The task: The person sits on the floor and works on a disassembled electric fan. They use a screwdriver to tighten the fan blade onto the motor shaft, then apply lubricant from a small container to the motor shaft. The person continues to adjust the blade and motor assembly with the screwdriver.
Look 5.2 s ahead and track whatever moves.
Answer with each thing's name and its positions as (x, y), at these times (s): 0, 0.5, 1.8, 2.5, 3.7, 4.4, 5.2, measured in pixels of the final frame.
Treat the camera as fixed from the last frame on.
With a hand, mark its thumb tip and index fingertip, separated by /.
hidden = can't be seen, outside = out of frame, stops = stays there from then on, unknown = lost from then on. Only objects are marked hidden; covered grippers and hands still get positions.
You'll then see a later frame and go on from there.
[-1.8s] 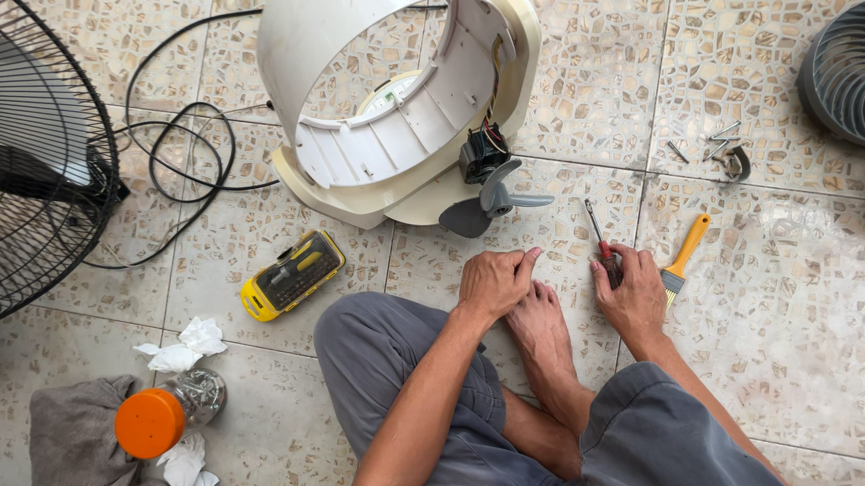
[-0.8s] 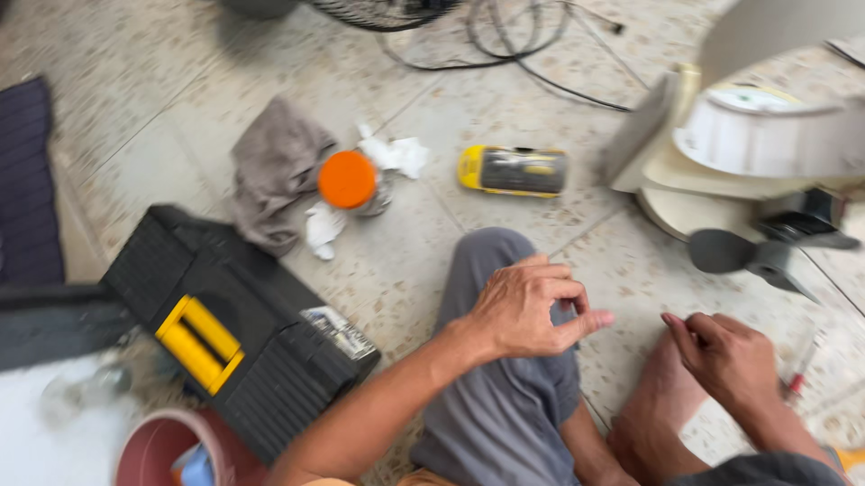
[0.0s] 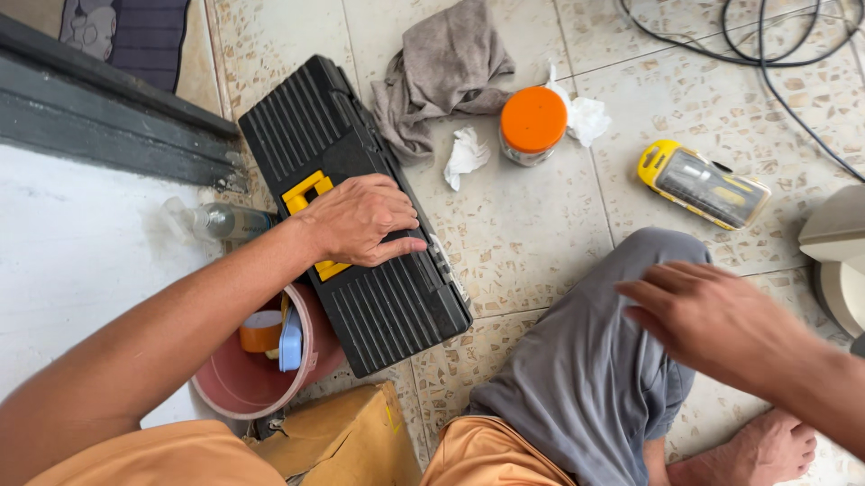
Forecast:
black toolbox with yellow handle: (354, 216) (371, 218) (339, 216) (313, 194) (322, 210) (412, 219) (528, 232)
black tray full of tools: hidden (390, 208) (517, 75) (538, 58) stops
small grease jar with yellow label: hidden hidden (380, 275) (380, 275) (858, 345) (807, 397) (799, 380)
cream round jar lid: hidden hidden (387, 276) (387, 276) outside (775, 412) (783, 440)
left hand: (423, 249)/(401, 230) (390, 203)/(363, 225) (325, 251)/(300, 270) (309, 240)/(277, 257) (423, 188)/(398, 197) (797, 388)/(788, 378) (787, 337)/(792, 383)
right hand: (639, 326)/(625, 291) (462, 251)/(467, 241) (522, 103)/(519, 48) (486, 101)/(490, 68) (796, 374)/(800, 321) (793, 392)/(764, 390) (752, 435)/(807, 437)

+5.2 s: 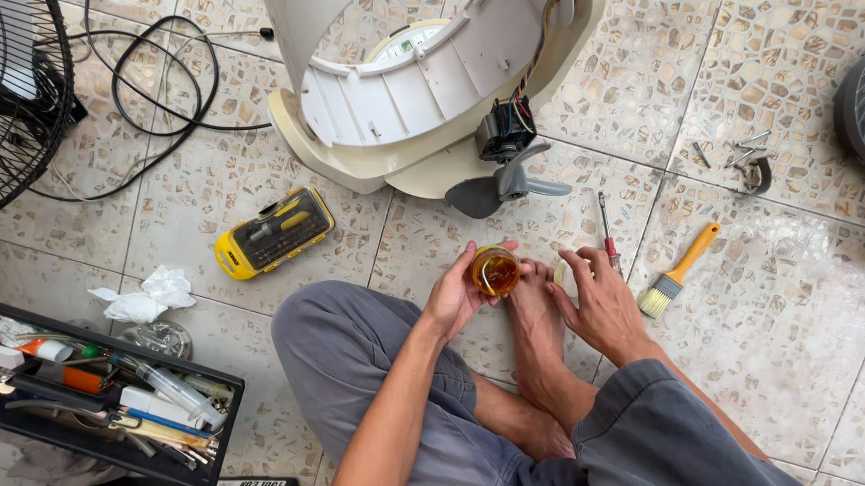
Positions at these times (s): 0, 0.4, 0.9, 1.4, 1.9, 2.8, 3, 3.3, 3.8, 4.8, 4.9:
greasy cotton swab: (488, 275) (487, 275) (487, 282) (496, 284) (547, 253) (557, 248) (566, 241) (572, 227) (559, 198) (551, 182) (551, 182)
grey fan blade on black motor: (508, 182) (508, 182) (508, 182) (508, 182) (508, 182) (508, 182) (508, 182) (525, 175) (534, 171) (529, 164) (529, 164)
left hand: (470, 241)/(515, 245) (467, 240)/(512, 245) (469, 247)/(513, 272) (469, 248)/(509, 270) (476, 277)/(499, 238) (477, 286)/(449, 235) (481, 237)/(468, 198) (511, 192)/(495, 174) (507, 173)/(505, 157) stops
right hand: (552, 291)/(565, 251) (527, 276)/(521, 269) (506, 285)/(497, 278) (508, 281)/(497, 275) (554, 259)/(557, 253) (568, 253)/(572, 251) (578, 247)/(580, 246) (579, 234)/(585, 233) (566, 198)/(567, 203) (562, 183)/(562, 189) (559, 184)/(560, 191)

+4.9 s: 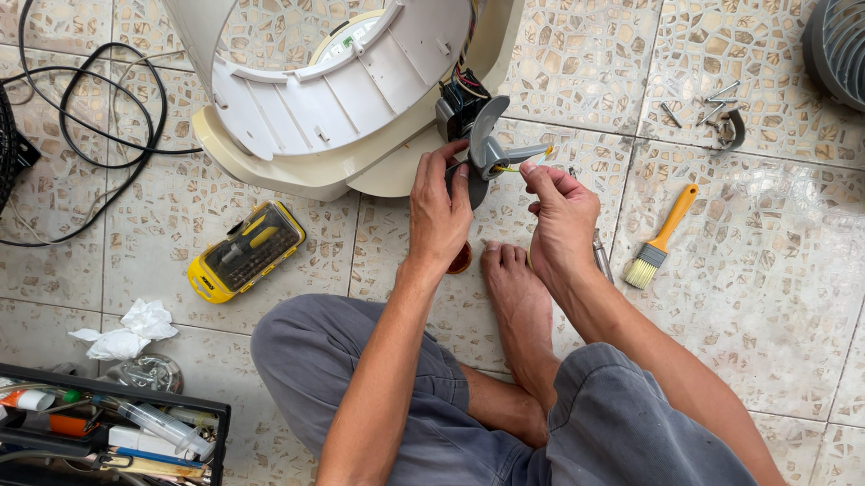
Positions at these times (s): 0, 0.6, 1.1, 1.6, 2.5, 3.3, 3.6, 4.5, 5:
greasy cotton swab: (519, 167) (520, 166) (514, 169) (503, 181) (518, 170) (515, 176) (516, 173) (520, 176) (529, 167)
right hand: (527, 168)/(530, 175) (527, 171)/(529, 177) (513, 177)/(527, 175) (507, 193)/(512, 188) (518, 175)/(534, 175) (516, 178)/(530, 179) (516, 176)/(531, 176) (520, 180)/(535, 182) (534, 168)/(541, 172)

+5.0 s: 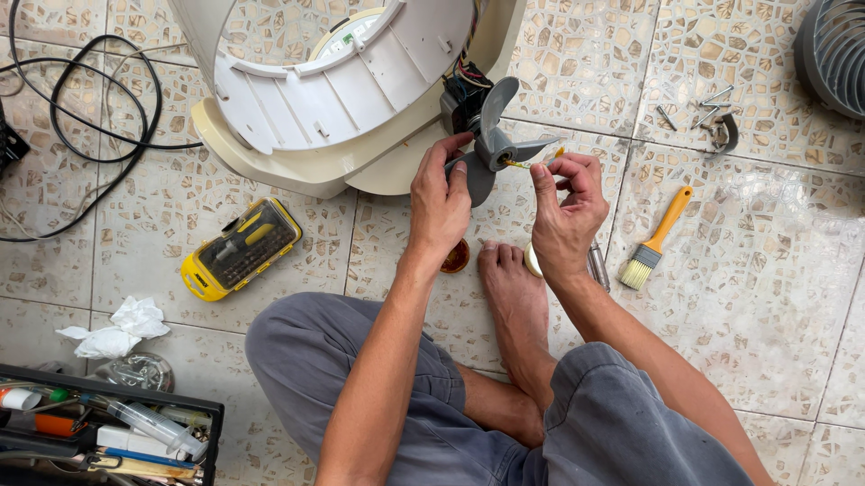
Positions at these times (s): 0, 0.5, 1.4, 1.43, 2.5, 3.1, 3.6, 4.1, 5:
greasy cotton swab: (530, 165) (526, 166) (521, 164) (521, 163) (461, 254) (453, 244) hidden hidden hidden
left hand: (461, 163)/(466, 134) (461, 163)/(466, 134) (462, 163)/(468, 134) (462, 163)/(468, 134) (402, 216)/(399, 192) (390, 246)/(381, 224) (394, 249)/(385, 231) (406, 256)/(398, 239) (462, 287)/(447, 241)
right hand: (535, 166)/(542, 170) (526, 168)/(533, 170) (522, 167)/(536, 171) (522, 166)/(536, 170) (470, 264)/(472, 250) (460, 253)/(462, 245) (459, 254)/(460, 247) (457, 249)/(458, 241) (464, 266)/(467, 258)

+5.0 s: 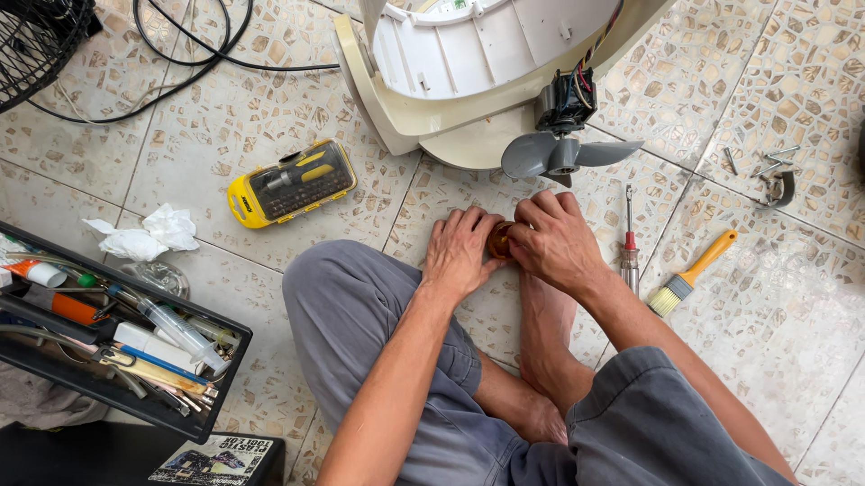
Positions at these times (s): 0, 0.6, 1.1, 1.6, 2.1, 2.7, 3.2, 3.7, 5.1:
small grease jar with yellow label: (500, 240) (504, 237) (518, 241) (528, 245) (539, 255) (541, 257) (542, 246) (441, 292) hidden
cream round jar lid: hidden hidden (590, 260) (601, 253) (560, 248) (555, 248) (551, 247) (396, 345) hidden
crumpled white tissue: (170, 227) (170, 227) (170, 227) (170, 227) (170, 227) (170, 227) (170, 227) (170, 227) (196, 256)
left hand: (501, 267)/(499, 219) (505, 266)/(498, 217) (519, 263)/(502, 218) (530, 274)/(516, 225) (538, 282)/(533, 233) (531, 257)/(536, 248) (543, 278)/(536, 227) (441, 338)/(400, 281) (195, 258)/(187, 239)
right hand: (513, 245)/(518, 238) (513, 246)/(521, 242) (569, 274)/(586, 228) (606, 253)/(601, 227) (567, 262)/(570, 213) (569, 275)/(558, 229) (569, 247)/(573, 190) (543, 177)/(518, 149) (537, 286)/(530, 264)

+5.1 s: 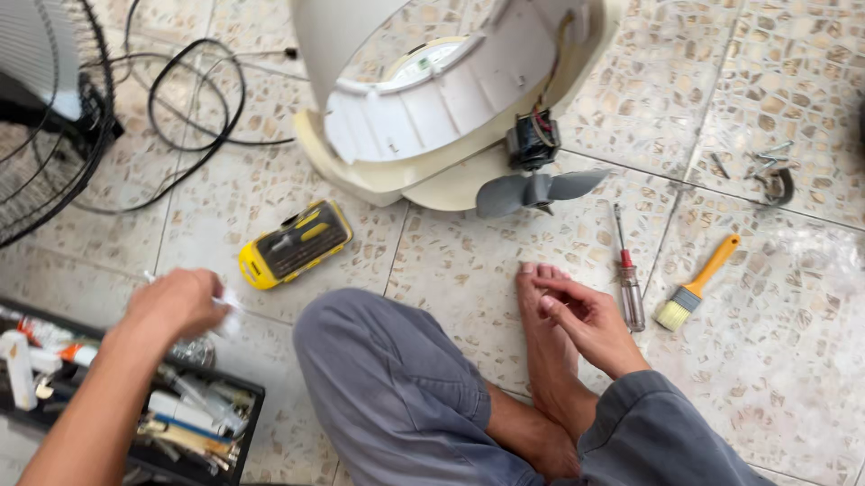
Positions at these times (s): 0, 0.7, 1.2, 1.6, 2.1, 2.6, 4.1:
red and clear handled screwdriver: (629, 270) (629, 270) (629, 270) (629, 270) (629, 270) (629, 270) (601, 86)
grey fan blade on black motor: (538, 190) (538, 190) (538, 190) (550, 184) (539, 183) (533, 184) (527, 133)
crumpled white tissue: (226, 311) (585, 278) (551, 286) (568, 207) (560, 218) (541, 242) (572, 209)
left hand: (225, 313)/(217, 296) (500, 279)/(508, 263) (500, 255)/(482, 226) (514, 185)/(510, 189) (498, 193)/(510, 188) (494, 194)/(496, 185) (507, 157)/(495, 133)
right hand: (541, 302)/(533, 282) (592, 289)/(588, 281) (561, 297)/(561, 289) (570, 218)/(574, 206) (559, 226)/(561, 217) (546, 245)/(548, 239) (653, 161)/(657, 129)

